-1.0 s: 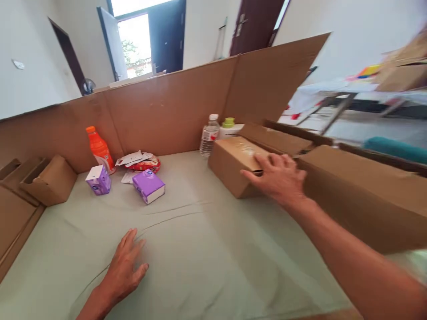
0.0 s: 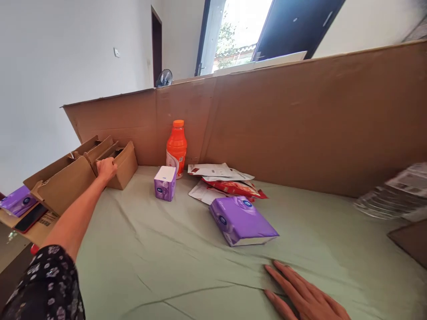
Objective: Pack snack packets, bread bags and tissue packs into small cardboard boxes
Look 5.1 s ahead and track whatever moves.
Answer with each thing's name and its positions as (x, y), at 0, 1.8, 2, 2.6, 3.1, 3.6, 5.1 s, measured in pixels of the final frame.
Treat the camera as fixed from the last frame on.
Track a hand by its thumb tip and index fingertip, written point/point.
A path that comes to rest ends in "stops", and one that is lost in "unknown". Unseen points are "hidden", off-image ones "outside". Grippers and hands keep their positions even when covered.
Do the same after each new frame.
small cardboard box: (120, 166) hidden outside (178, 310) (185, 309) (194, 293) hidden
purple tissue pack: (242, 221) (192, 256) (299, 220) (229, 272) (165, 256) (171, 271) (171, 271)
purple tissue pack: (165, 183) (165, 183) (165, 183) (165, 183) (165, 183) (165, 183) (141, 234)
left hand: (122, 162)/(117, 159) outside/(142, 222) (158, 298)/(167, 267) (145, 290)/(152, 303) (143, 295)/(153, 309) (145, 301)/(158, 303) (83, 300)/(149, 239)

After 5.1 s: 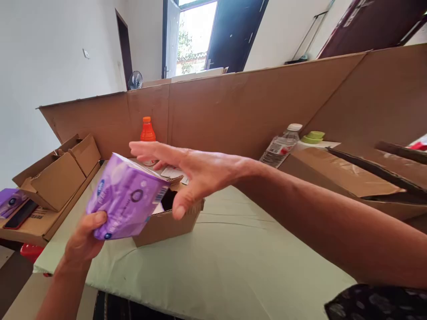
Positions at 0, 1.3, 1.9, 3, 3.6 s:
small cardboard box: (168, 220) (160, 219) (150, 212) (161, 214) (157, 213)
purple tissue pack: (127, 197) (172, 202) (168, 201) stops
left hand: (100, 202)/(130, 184) (137, 224)/(144, 231) (136, 224)/(143, 231) (128, 233)/(135, 231) (130, 221)/(124, 201)
right hand: (160, 211)/(126, 149) (183, 195)/(172, 192) (176, 207)/(168, 198) (174, 194)/(167, 190) (180, 190)/(171, 180)

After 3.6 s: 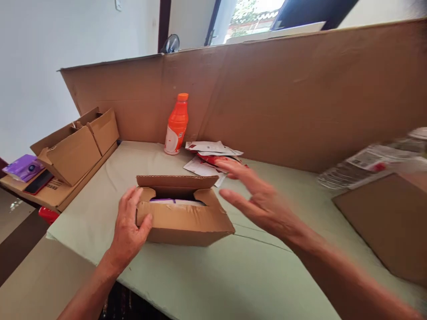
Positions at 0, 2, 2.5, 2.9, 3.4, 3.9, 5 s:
small cardboard box: (183, 216) hidden outside stops
open cardboard box: (69, 155) (69, 155) (75, 159) (198, 230) (215, 239) (214, 216) (197, 231)
red snack packet: (217, 161) (217, 161) (217, 161) (217, 161) (217, 161) (248, 201) (194, 213)
left hand: (145, 215)/(142, 192) (131, 217)/(135, 203) (61, 161)/(60, 160) (150, 218)/(163, 223) (157, 240)/(166, 246) (165, 228)/(185, 233) (152, 227)/(157, 232)
right hand: (218, 193)/(204, 177) (219, 265)/(213, 245) (205, 254)/(197, 236) (228, 253)/(218, 230) (249, 170)/(244, 159) (279, 206)/(266, 202) (221, 218)/(216, 225)

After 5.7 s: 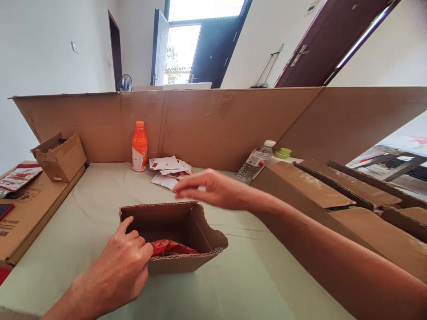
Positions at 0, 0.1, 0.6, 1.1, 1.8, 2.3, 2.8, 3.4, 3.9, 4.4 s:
open cardboard box: (170, 238) (173, 236) (175, 226) (177, 235) (172, 235) (172, 231) (175, 230) (173, 240) (171, 239) (165, 237)
white and maroon snack packet: (165, 164) (165, 164) (162, 162) (187, 179) (159, 236) (164, 231) stops
white and maroon snack packet: (172, 171) (172, 171) (172, 171) (172, 171) (172, 171) (163, 177) (165, 188) (167, 211) (164, 236) (164, 236)
left hand: (142, 260)/(145, 266) (141, 260)/(148, 265) (142, 238)/(146, 257) (145, 252)/(153, 238) (143, 251)/(155, 226) (143, 253)/(158, 250) (147, 251)/(156, 254) (146, 256)/(145, 263) (135, 254)/(141, 235) (134, 254)/(130, 231)
right hand: (175, 192)/(167, 194) (181, 168)/(174, 168) (161, 167)/(163, 163) (205, 186)/(201, 197) (182, 233)/(174, 240) (178, 180)/(168, 173) unknown

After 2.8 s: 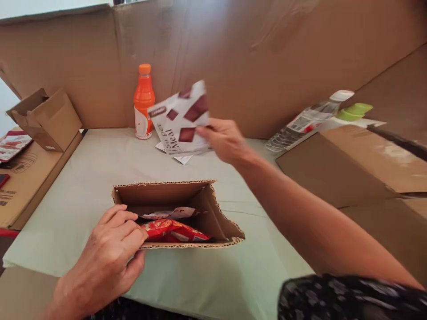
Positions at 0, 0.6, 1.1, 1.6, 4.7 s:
open cardboard box: (175, 216) (171, 226) (169, 227) (162, 219) (311, 163)
cardboard box with torn flaps: (47, 120) (47, 120) (47, 120) (47, 120) (141, 203)
white and maroon snack packet: (166, 160) (167, 194) (161, 222) (161, 222) hidden
left hand: (139, 239)/(149, 242) (137, 243)/(135, 250) (124, 241)/(131, 223) (124, 239)/(118, 216) (93, 217)/(100, 222)

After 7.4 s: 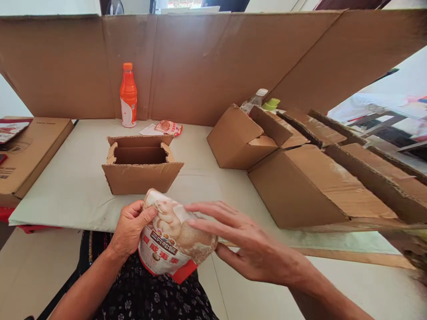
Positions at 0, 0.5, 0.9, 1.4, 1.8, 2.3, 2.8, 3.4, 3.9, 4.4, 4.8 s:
beige and red nut bag: (175, 238) (176, 255) (161, 258) (150, 259) (147, 261) (145, 253) (145, 253) (144, 257) (134, 259) stops
left hand: (158, 210)/(157, 213) (148, 248)/(144, 259) (139, 267)/(148, 248) (135, 269)/(143, 269) (142, 268)/(149, 269) (146, 262)/(150, 270) (141, 251)/(143, 257) (135, 248)/(134, 255) (128, 253)/(124, 255) (128, 254)/(125, 245) (129, 251)/(131, 251)
right hand: (215, 236)/(187, 227) (182, 249)/(172, 248) (171, 252)/(164, 235) (170, 286)/(161, 269) (161, 270)/(155, 266) (154, 266)/(150, 273) (158, 246)/(158, 246) (155, 254)/(156, 255) (152, 256)/(149, 252) (152, 253)/(147, 254) (152, 261)/(148, 259)

